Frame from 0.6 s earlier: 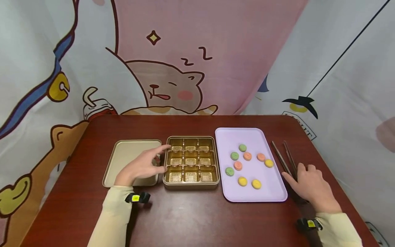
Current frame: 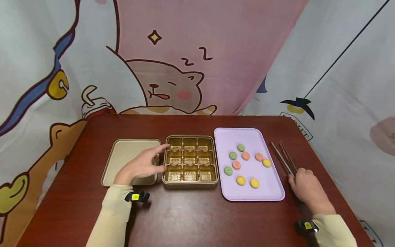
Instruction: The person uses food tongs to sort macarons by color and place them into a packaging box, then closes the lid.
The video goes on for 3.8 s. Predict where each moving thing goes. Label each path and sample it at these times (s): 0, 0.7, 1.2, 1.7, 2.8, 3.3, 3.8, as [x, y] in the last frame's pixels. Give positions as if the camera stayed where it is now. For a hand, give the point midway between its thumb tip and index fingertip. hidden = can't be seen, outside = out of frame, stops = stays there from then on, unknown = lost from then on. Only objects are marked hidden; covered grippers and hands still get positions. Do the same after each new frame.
metal food tongs: [290, 167] [284, 162] [268, 170] [267, 171] [266, 171] [256, 167] [236, 166]
pink macaron: [246, 156] [246, 156] [246, 156] [245, 156] [244, 154] [234, 148] [213, 149]
right hand: [302, 178] [298, 173] [282, 180] [280, 181] [280, 181] [273, 177] [253, 174]

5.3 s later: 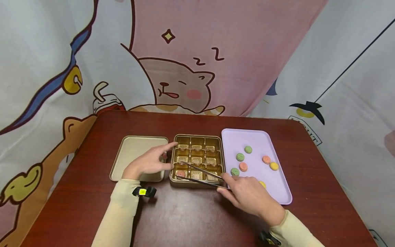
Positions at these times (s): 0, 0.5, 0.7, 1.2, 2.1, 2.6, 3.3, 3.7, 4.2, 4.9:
metal food tongs: [206, 177] [215, 174] [222, 171] [228, 166] [255, 167] [266, 177] [267, 179] [267, 179] [267, 179] [265, 174]
pink macaron: [243, 167] [243, 167] [243, 167] [243, 167] [243, 167] [243, 167] [243, 166] [243, 165] [244, 164] [241, 157]
right hand: [226, 186] [235, 185] [240, 180] [245, 174] [270, 177] [280, 188] [281, 192] [281, 192] [282, 192] [279, 187]

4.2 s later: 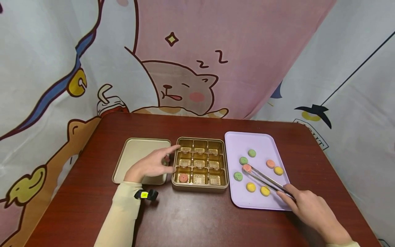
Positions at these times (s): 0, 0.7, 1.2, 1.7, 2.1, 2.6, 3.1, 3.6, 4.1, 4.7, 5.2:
metal food tongs: [271, 183] [269, 179] [257, 173] [236, 168] [219, 165] [212, 166] [213, 165] [218, 166] [240, 167] [267, 170] [284, 174]
pink macaron: [247, 168] [244, 161] [232, 157] [210, 155] [193, 155] [186, 159] [184, 164] stops
right hand: [286, 197] [283, 192] [272, 187] [251, 179] [236, 176] [229, 175] [230, 176] [236, 178] [256, 179] [281, 180] [298, 186]

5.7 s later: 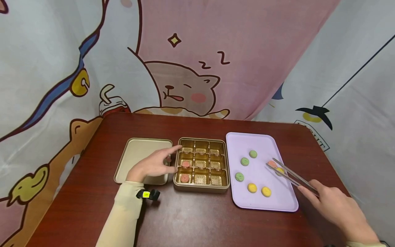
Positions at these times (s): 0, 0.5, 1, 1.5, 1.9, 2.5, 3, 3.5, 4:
metal food tongs: [293, 178] [294, 178] [293, 178] [292, 178] [291, 177] [287, 173] [277, 167] [256, 160] [229, 157]
pink macaron: [272, 165] [272, 164] [271, 164] [271, 164] [269, 162] [264, 157] [254, 151] [232, 146] [204, 146]
right hand: [309, 190] [309, 191] [308, 190] [308, 191] [306, 189] [302, 186] [291, 179] [270, 172] [244, 168]

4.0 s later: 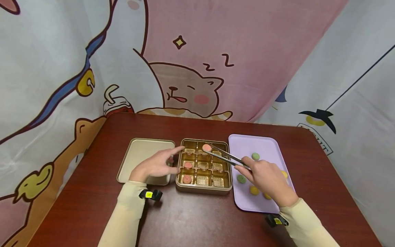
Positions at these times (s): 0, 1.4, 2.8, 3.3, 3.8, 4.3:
metal food tongs: [231, 159] [218, 152] [263, 164] [268, 174] stops
pink macaron: [207, 148] [189, 151] stops
right hand: [247, 170] [234, 163] [279, 178] [282, 183] [283, 187] [282, 186]

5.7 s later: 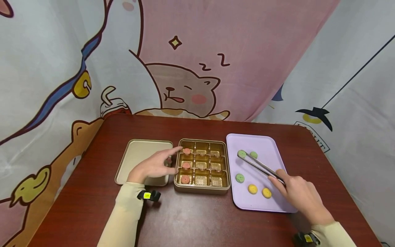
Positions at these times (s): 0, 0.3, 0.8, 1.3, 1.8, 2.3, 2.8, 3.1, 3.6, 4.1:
metal food tongs: [265, 169] [262, 168] [252, 170] [238, 179] [229, 184] [229, 182] [236, 179] [241, 175] [250, 168] [260, 164]
green macaron: [242, 154] [239, 152] [227, 156] [212, 166] [203, 175] [201, 181] stops
right hand: [278, 181] [277, 180] [268, 182] [255, 190] [247, 195] [248, 193] [254, 191] [260, 188] [268, 180] [275, 178]

